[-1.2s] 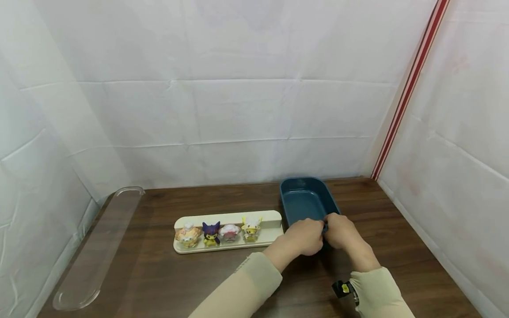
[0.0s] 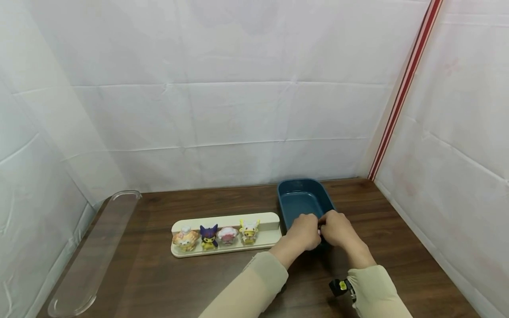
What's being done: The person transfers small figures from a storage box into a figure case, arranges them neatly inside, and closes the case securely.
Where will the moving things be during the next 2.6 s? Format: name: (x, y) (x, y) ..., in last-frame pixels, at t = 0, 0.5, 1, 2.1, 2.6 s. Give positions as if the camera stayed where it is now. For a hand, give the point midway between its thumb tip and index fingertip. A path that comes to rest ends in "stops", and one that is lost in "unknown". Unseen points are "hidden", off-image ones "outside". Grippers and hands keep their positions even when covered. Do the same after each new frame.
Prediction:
small dark purple and white figure: hidden (321, 227) (316, 218) (315, 209) (310, 209)
left hand: (309, 231) (310, 223) (310, 214) (305, 204) (301, 202)
right hand: (312, 226) (314, 219) (310, 214) (310, 206) (308, 205)

